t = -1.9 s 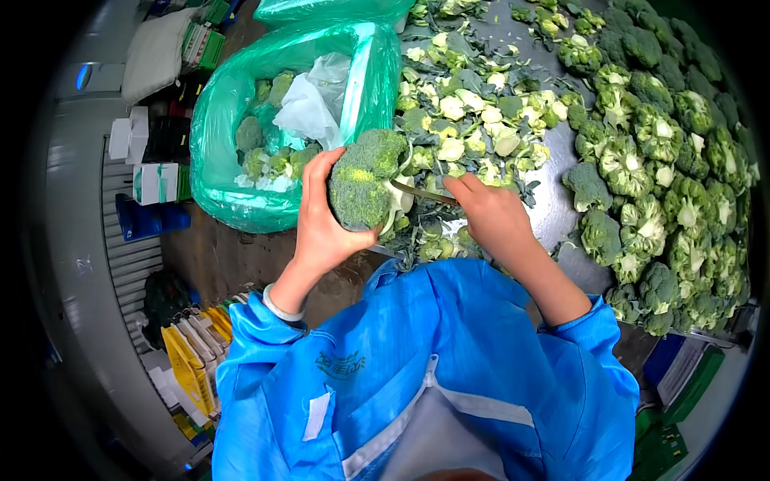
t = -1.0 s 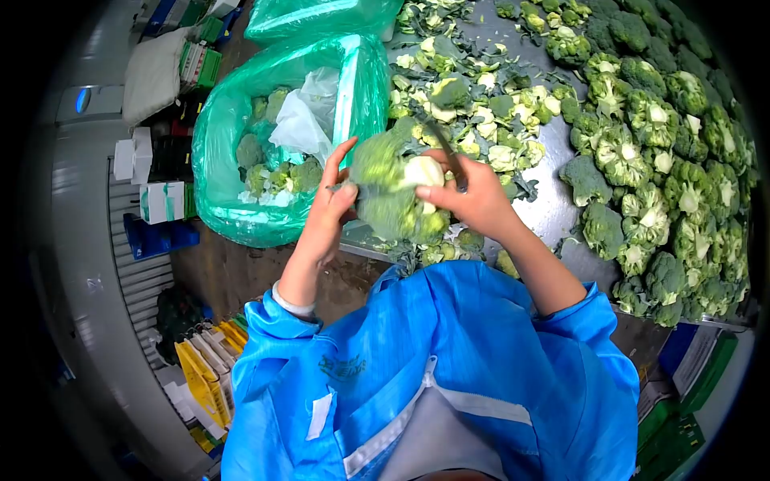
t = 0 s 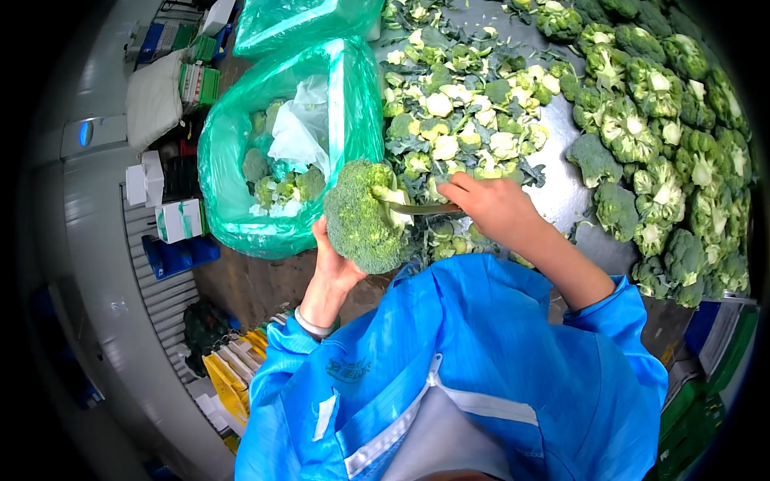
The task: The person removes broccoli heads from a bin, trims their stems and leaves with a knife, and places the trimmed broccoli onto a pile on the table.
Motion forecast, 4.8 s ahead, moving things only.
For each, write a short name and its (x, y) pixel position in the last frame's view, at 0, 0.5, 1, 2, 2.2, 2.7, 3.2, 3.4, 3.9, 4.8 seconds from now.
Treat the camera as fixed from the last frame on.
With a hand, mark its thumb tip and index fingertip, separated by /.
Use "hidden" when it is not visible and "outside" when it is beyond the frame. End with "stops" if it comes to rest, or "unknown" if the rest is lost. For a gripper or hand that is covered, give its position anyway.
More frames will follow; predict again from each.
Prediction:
curved knife with wooden handle: (428, 209) (429, 194) (449, 180) (425, 206) (425, 208) (433, 191) (452, 175) (488, 136) (428, 194) (443, 191)
broccoli head: (367, 216) (363, 202) (355, 195) (374, 195) (373, 204) (384, 196) (382, 187) (349, 188) (379, 202) (350, 200)
left hand: (316, 210)/(363, 195) (322, 198)/(372, 191) (319, 199)/(370, 191) (321, 189)/(378, 182) (324, 192)/(374, 189) (342, 192)/(385, 183) (351, 194)/(355, 170) (308, 205)/(342, 178) (377, 212)/(357, 173) (349, 211)/(317, 175)
right hand: (469, 204)/(451, 191) (466, 194)/(442, 179) (477, 198)/(462, 170) (469, 193)/(455, 173) (469, 194)/(457, 179) (471, 177)/(465, 165) (415, 197)/(421, 155) (456, 161)/(477, 113) (444, 202)/(430, 177) (450, 206)/(442, 180)

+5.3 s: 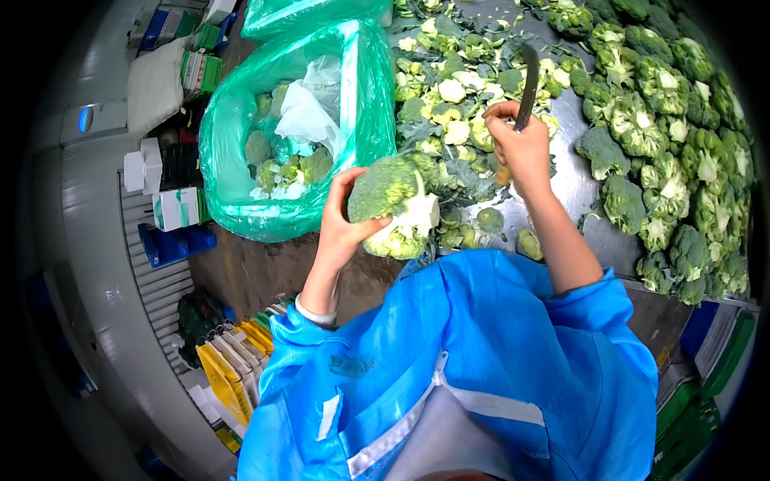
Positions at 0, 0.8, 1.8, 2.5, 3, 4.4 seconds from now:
curved knife with wooden handle: (527, 96) (441, 186) (421, 206) (437, 170) (409, 200) hidden
broccoli head: (395, 204) (381, 188) (376, 198) (383, 187) (390, 197) hidden
left hand: (389, 220)/(365, 171) (377, 199)/(346, 162) (385, 223)/(334, 189) (385, 210)/(336, 169) (372, 204)/(384, 187) (421, 176)/(418, 156)
right hand: (481, 128)/(482, 124) (439, 214)/(430, 205) (459, 205)/(455, 196) (469, 185)/(455, 165) (453, 184)/(438, 162) unknown

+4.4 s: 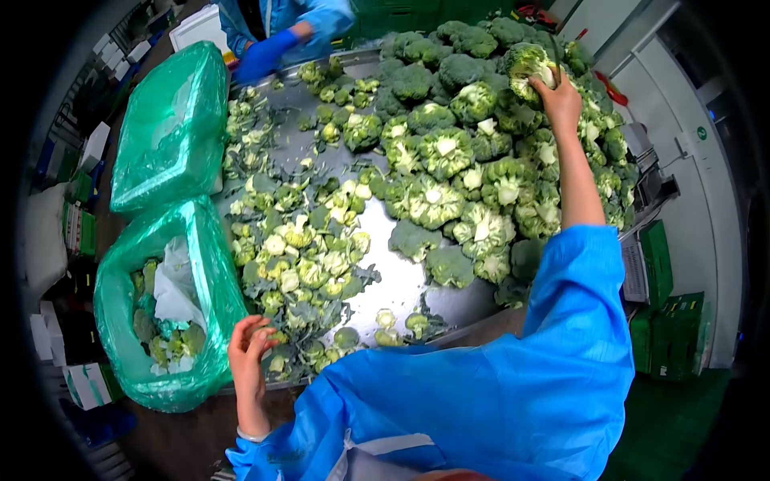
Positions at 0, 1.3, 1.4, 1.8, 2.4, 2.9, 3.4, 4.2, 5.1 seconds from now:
curved knife with wooden handle: (558, 63) (322, 309) (320, 317) (345, 323) (184, 314) (253, 338) (269, 322) (260, 334) (272, 297)
broccoli head: (144, 325) (145, 316) (145, 317) (130, 324) (193, 351) (243, 357) (224, 357) (215, 356) (229, 349)
left hand: (264, 332)/(258, 317) (154, 323)/(133, 307) (150, 325)/(131, 308) (127, 320)/(113, 308) (163, 366)/(164, 333) (201, 366)/(214, 347) (189, 374)/(189, 339) (217, 385)/(177, 358) (227, 375)/(207, 338)
right hand: (530, 78)/(552, 66) (327, 315)/(319, 305) (321, 319)/(312, 311) (350, 327)/(343, 319) (191, 358)/(179, 308) (276, 326)/(260, 322) (293, 320)/(272, 316) (282, 323)/(259, 317) (273, 327)/(262, 303)

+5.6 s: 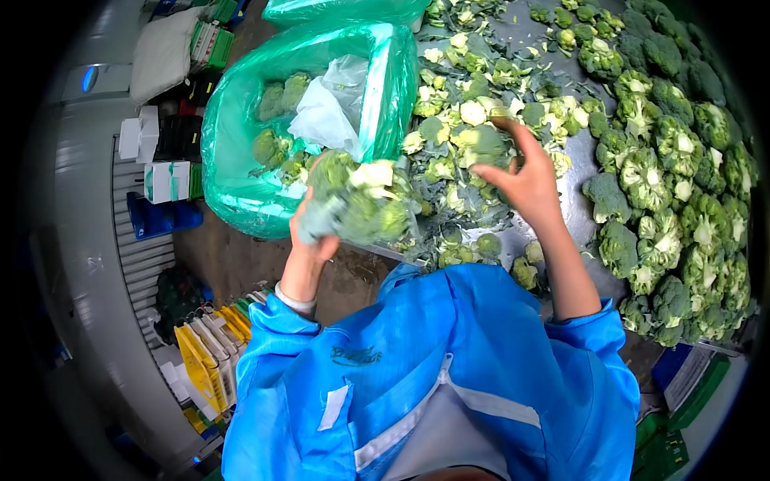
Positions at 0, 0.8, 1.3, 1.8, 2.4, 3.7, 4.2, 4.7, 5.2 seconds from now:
curved knife with wooden handle: (513, 147) (483, 144) (470, 183) (430, 226) (454, 211) (556, 210) (507, 226) (535, 197) (587, 171)
broccoli head: (359, 201) (376, 221) (362, 213) (380, 223) (410, 211) (502, 217) (466, 202) (458, 204) (392, 179)
left hand: (320, 196)/(328, 163) (323, 198)/(362, 193) (318, 195)/(347, 184) (345, 212)/(376, 164) (387, 229)/(397, 151) (497, 235)/(494, 174) (427, 187)/(460, 185) (439, 202)/(424, 173) (343, 171)/(394, 157)
right hand: (478, 167)/(496, 127) (519, 173)/(512, 151) (514, 189)/(506, 181) (470, 213)/(466, 205) (421, 232)/(434, 182) (543, 222)/(525, 227) (544, 235)/(533, 211) (546, 218)/(545, 203) (544, 206)/(543, 161)

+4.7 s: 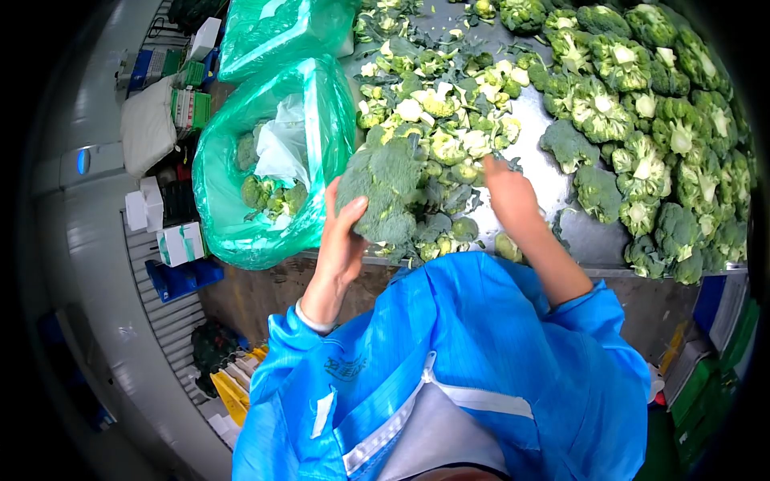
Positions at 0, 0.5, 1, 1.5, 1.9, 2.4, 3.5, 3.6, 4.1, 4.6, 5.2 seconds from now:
curved knife with wooden handle: (479, 166) (496, 118) (544, 143) hidden (612, 102) (482, 170) (341, 214) (379, 187) (340, 191) (386, 167) (402, 179)
broccoli head: (381, 192) (324, 188) (485, 160) hidden hidden hidden hidden hidden hidden hidden hidden
broccoli head: (256, 191) (256, 191) (256, 191) (256, 191) (256, 191) (260, 192) (342, 220) (344, 217) (271, 211) (270, 191) (308, 182)
left hand: (354, 195)/(349, 176) (280, 193)/(324, 170) (409, 178)/(394, 132) (395, 170)/(400, 157) (262, 185)/(276, 179) (260, 186)/(245, 185) (311, 238)/(308, 199) (315, 239)/(309, 202) (280, 240)/(224, 214) (288, 212)/(237, 197) (309, 204)/(268, 172)
right hand: (497, 183)/(491, 169) (460, 168)/(452, 127) (510, 146)/(507, 139) unknown

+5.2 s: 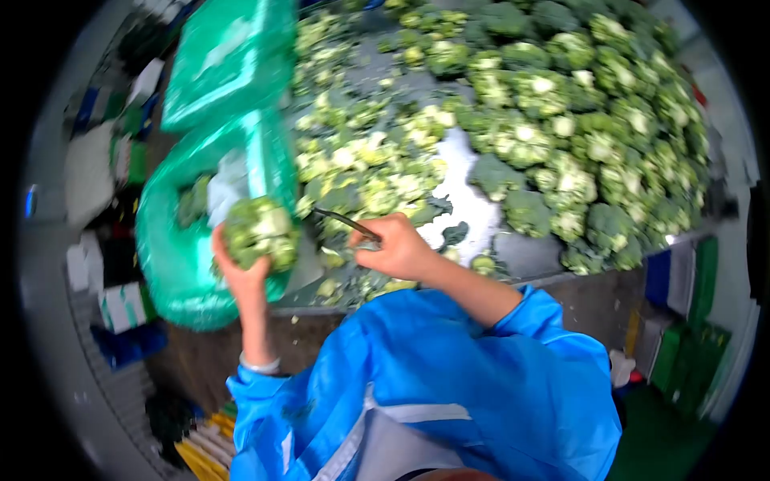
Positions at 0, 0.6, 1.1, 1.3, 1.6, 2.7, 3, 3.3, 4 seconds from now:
curved knife with wooden handle: (351, 225) (618, 128) (644, 76) (537, 141) (445, 189) (310, 246) (299, 260) (341, 240) (367, 212)
broccoli head: (259, 234) (565, 102) hidden hidden hidden hidden hidden hidden hidden
broccoli head: (203, 192) (203, 192) (203, 192) (203, 192) (205, 193) (209, 265) (269, 268) (303, 267) (249, 285)
left hand: (262, 256)/(221, 226) (389, 220)/(372, 163) (241, 221)/(239, 202) (196, 229)/(189, 222) (211, 205)/(197, 181) (189, 299)/(197, 245) (268, 305)/(243, 238) (306, 295)/(271, 245) (261, 318)/(207, 267)
right hand: (360, 257)/(355, 245) (602, 116)/(591, 119) (617, 67)/(613, 59) (508, 159)/(508, 156) (427, 218)/(423, 213) (330, 237)/(297, 226) (334, 243)/(316, 236) (367, 246)/(357, 240) (393, 226)/(376, 216)

